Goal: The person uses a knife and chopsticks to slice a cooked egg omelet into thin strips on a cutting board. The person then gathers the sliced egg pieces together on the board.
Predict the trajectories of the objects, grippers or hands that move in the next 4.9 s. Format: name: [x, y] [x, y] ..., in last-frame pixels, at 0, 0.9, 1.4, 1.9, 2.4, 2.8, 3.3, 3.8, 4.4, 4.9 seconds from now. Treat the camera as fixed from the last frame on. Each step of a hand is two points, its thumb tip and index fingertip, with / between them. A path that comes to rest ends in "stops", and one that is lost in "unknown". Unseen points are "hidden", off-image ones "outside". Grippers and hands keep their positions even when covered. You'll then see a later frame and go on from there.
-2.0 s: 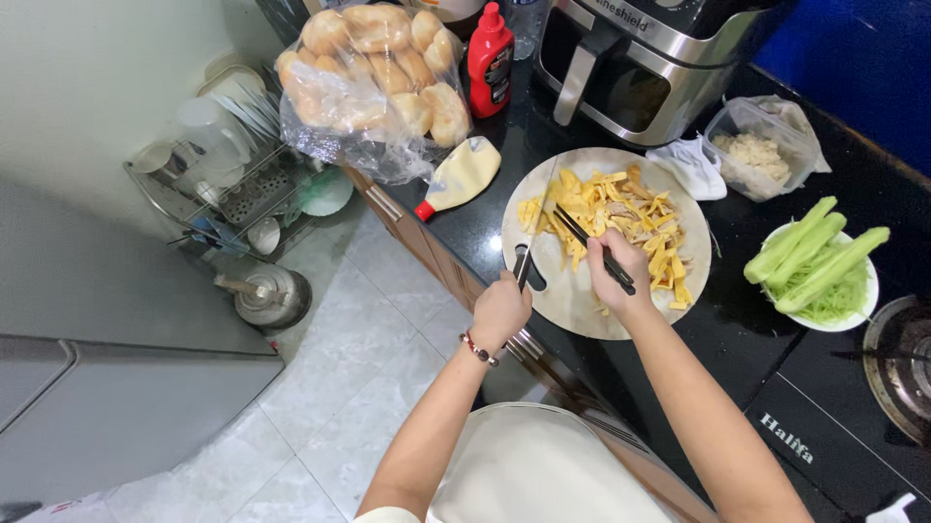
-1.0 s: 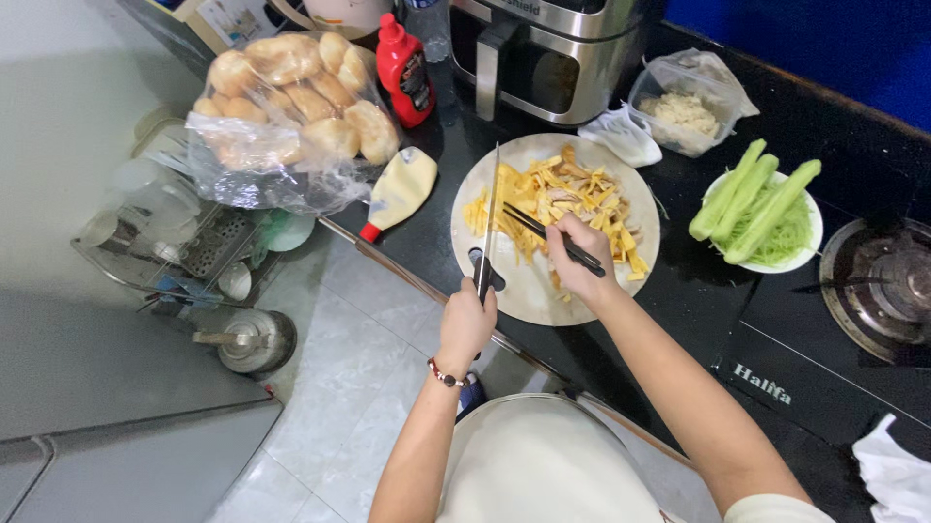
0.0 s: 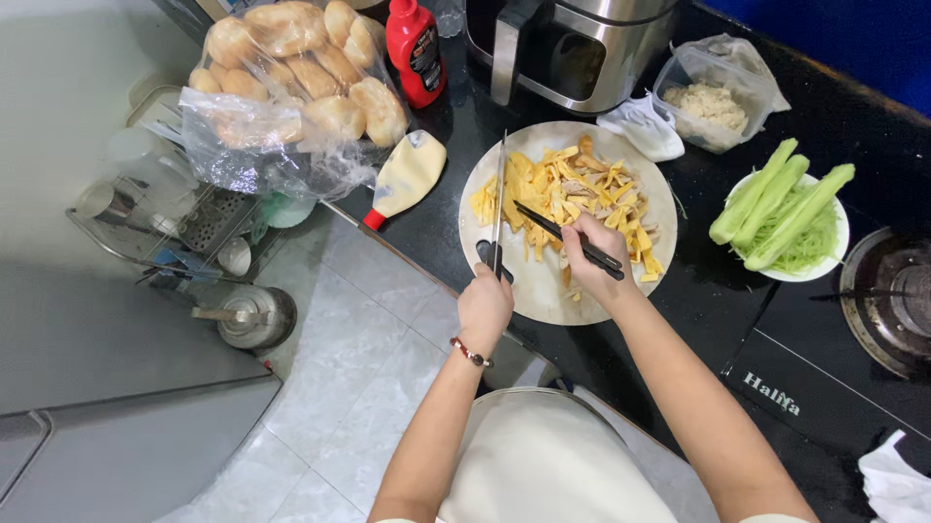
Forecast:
left hand: [502, 275]/[486, 278] [500, 269]/[484, 273] [508, 284]/[491, 285] [502, 279]/[486, 285] [511, 279]/[493, 284] [511, 274]/[497, 276] [505, 263]/[490, 270] [516, 280]/[499, 286] [507, 263]/[493, 268] [518, 285]/[501, 291]
right hand: [566, 227]/[573, 238] [571, 232]/[576, 243] [564, 238]/[568, 248] [561, 238]/[567, 249] [561, 237]/[566, 249] [559, 238]/[565, 247] [553, 250]/[563, 259] [574, 247]/[581, 257] [567, 242]/[575, 251] [559, 252]/[571, 261]

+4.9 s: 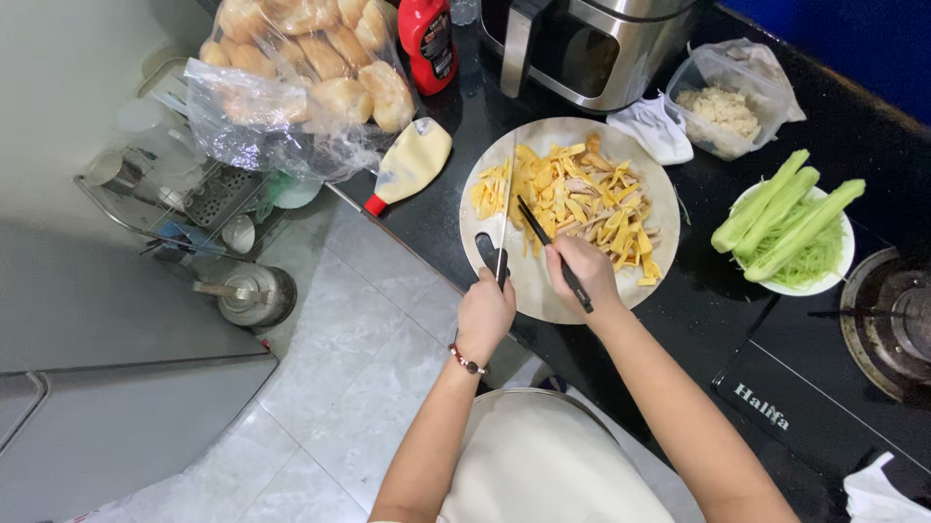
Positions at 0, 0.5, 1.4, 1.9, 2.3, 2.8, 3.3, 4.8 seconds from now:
kitchen knife with black handle: [506, 221] [509, 223] [515, 223] [506, 227] [506, 226] [514, 232] [512, 219] [477, 247]
pair of black chopsticks: [554, 253] [554, 250] [581, 250] [573, 247] [578, 254] [577, 253] [575, 254] [587, 205]
yellow egg omelet pieces: [525, 183] [526, 184] [531, 181] [523, 184] [520, 189] [521, 189] [523, 188] [515, 199]
left hand: [508, 278]/[491, 283] [508, 284]/[492, 287] [517, 280]/[500, 285] [508, 286]/[491, 289] [511, 287]/[494, 290] [522, 292]/[503, 294] [516, 279]/[498, 280] [484, 306]/[475, 311]
right hand: [548, 248]/[560, 257] [548, 247]/[559, 256] [579, 241]/[582, 254] [571, 236]/[573, 247] [580, 242]/[578, 252] [577, 241]/[576, 249] [573, 245]/[575, 254] [600, 195]/[594, 201]

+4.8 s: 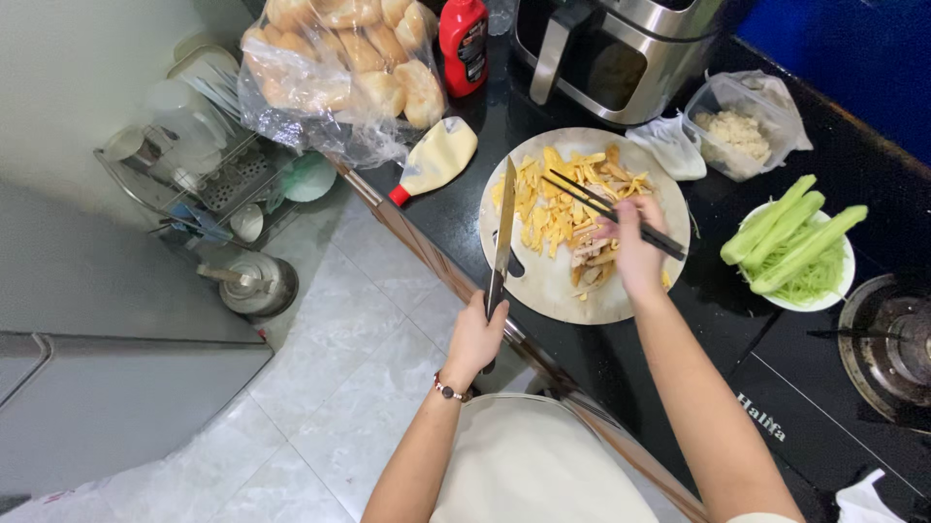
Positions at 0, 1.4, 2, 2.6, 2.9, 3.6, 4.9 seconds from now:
kitchen knife with black handle: [503, 244] [524, 253] [524, 251] [539, 256] [540, 249] [537, 260] [482, 227]
pair of black chopsticks: [612, 214] [589, 280] [626, 277] [625, 275] [625, 275] [625, 275] [576, 235]
left hand: [505, 301]/[494, 306] [517, 317]/[501, 318] [518, 315]/[501, 317] [538, 324]/[522, 325] [541, 315]/[523, 316] [531, 321]/[514, 318] [475, 277]/[461, 279]
right hand: [626, 204]/[620, 210] [587, 271]/[590, 283] [633, 264]/[623, 273] [635, 263]/[624, 272] [634, 264]/[623, 273] [635, 260]/[624, 271] [565, 241]/[572, 238]

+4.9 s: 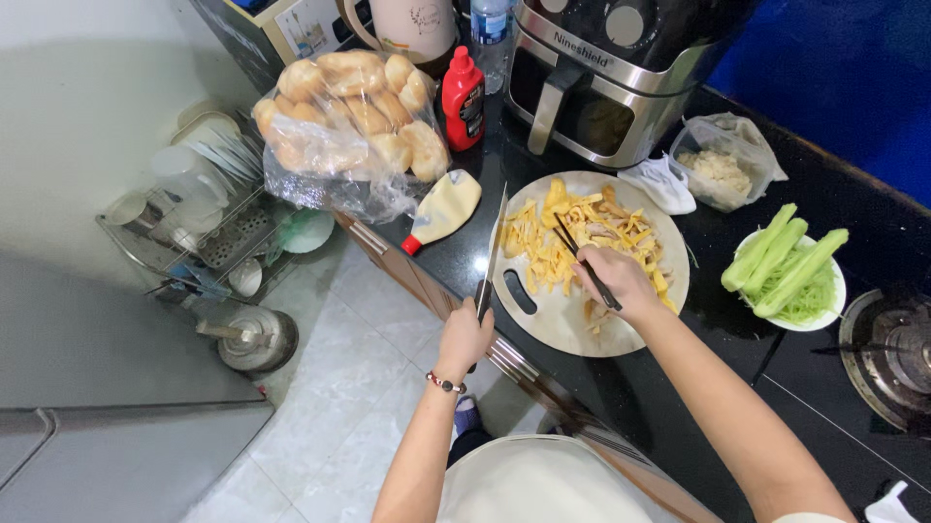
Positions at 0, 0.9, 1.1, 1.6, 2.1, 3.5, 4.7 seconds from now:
kitchen knife with black handle: [492, 261] [546, 278] [551, 273] [530, 254] [529, 278] [490, 271] [521, 247]
pair of black chopsticks: [586, 261] [711, 269] [716, 273] [716, 285] [720, 271] [585, 266] [573, 252]
yellow egg omelet pieces: [553, 232] [588, 238] [597, 237] [589, 240] [587, 235] [560, 238] [569, 237]
left hand: [490, 309]/[476, 313] [539, 339]/[524, 335] [548, 339]/[530, 332] [525, 300]/[510, 296] [527, 330]/[511, 329] [491, 328]/[483, 324] [515, 301]/[499, 298]
right hand: [577, 268]/[583, 265] [738, 260]/[721, 271] [745, 267]/[728, 275] [748, 277]/[728, 287] [755, 262]/[732, 272] [581, 262]/[580, 265] [570, 246]/[576, 253]

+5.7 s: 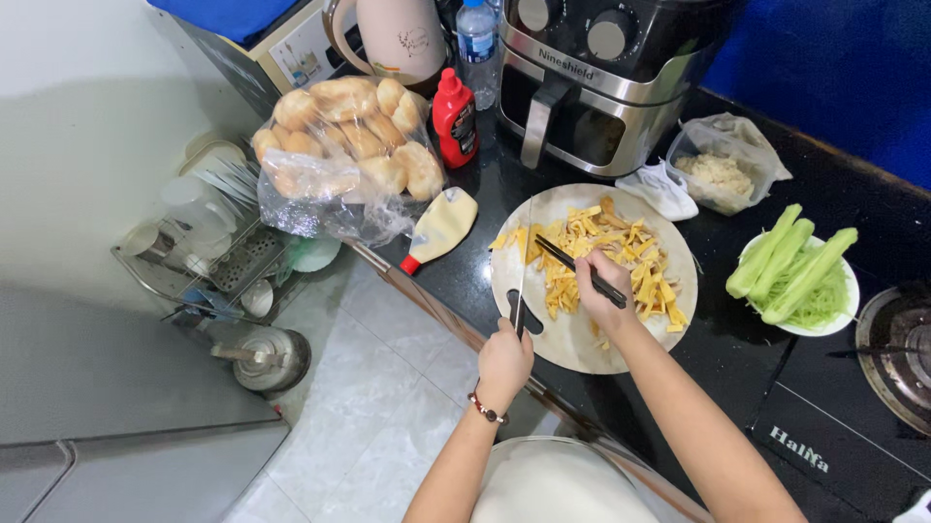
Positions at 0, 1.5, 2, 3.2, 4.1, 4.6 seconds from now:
kitchen knife with black handle: [522, 276] [487, 293] [500, 303] [595, 312] [499, 297] [494, 317]
pair of black chopsticks: [580, 270] [605, 247] [582, 254] [748, 304] [601, 267] [591, 274]
left hand: [526, 329]/[511, 334] [484, 358]/[475, 361] [489, 362]/[479, 364] [576, 368]/[557, 364] [500, 348]/[489, 353] [488, 374]/[485, 380]
right hand: [578, 261]/[584, 272] [608, 233]/[600, 239] [583, 238]/[575, 249] [758, 283]/[742, 292] [602, 250]/[604, 270] [589, 259]/[592, 274]

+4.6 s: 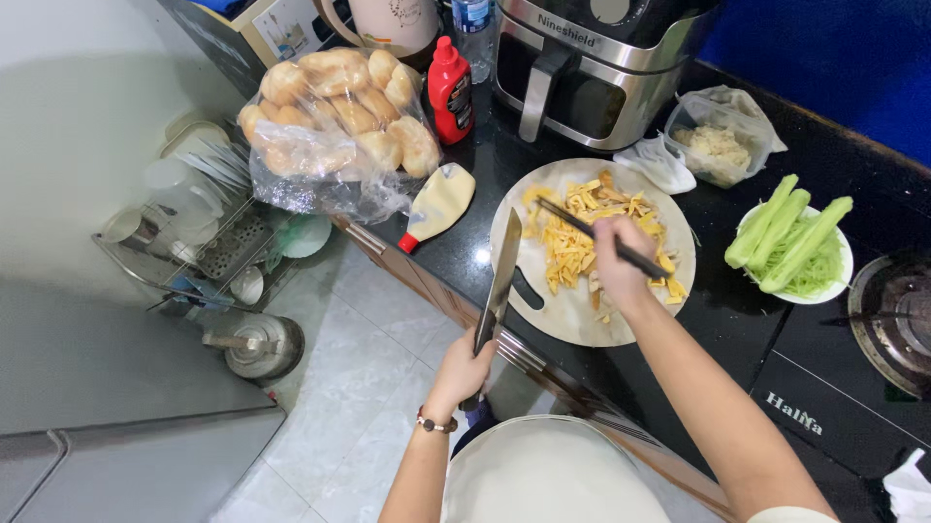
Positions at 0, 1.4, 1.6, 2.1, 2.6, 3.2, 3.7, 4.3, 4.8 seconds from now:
kitchen knife with black handle: [500, 283] [492, 269] [490, 265] [486, 262] [486, 253] [504, 258] [501, 249] [485, 265] [488, 263]
pair of black chopsticks: [601, 238] [574, 251] [573, 258] [574, 276] [587, 273] [554, 276] [562, 274] [564, 284] [573, 257]
left hand: [495, 340]/[491, 347] [485, 314]/[480, 320] [482, 314]/[475, 321] [474, 311]/[468, 318] [474, 303]/[465, 310] [491, 314]/[477, 313] [491, 305]/[478, 308] [479, 312]/[470, 315] [481, 314]/[473, 316]
right hand: [599, 223]/[601, 239] [573, 243]/[575, 252] [571, 246]/[574, 259] [575, 262]/[571, 271] [592, 257]/[585, 272] [550, 268]/[555, 280] [560, 265]/[562, 277] [554, 279]/[555, 275] [569, 251]/[573, 250]

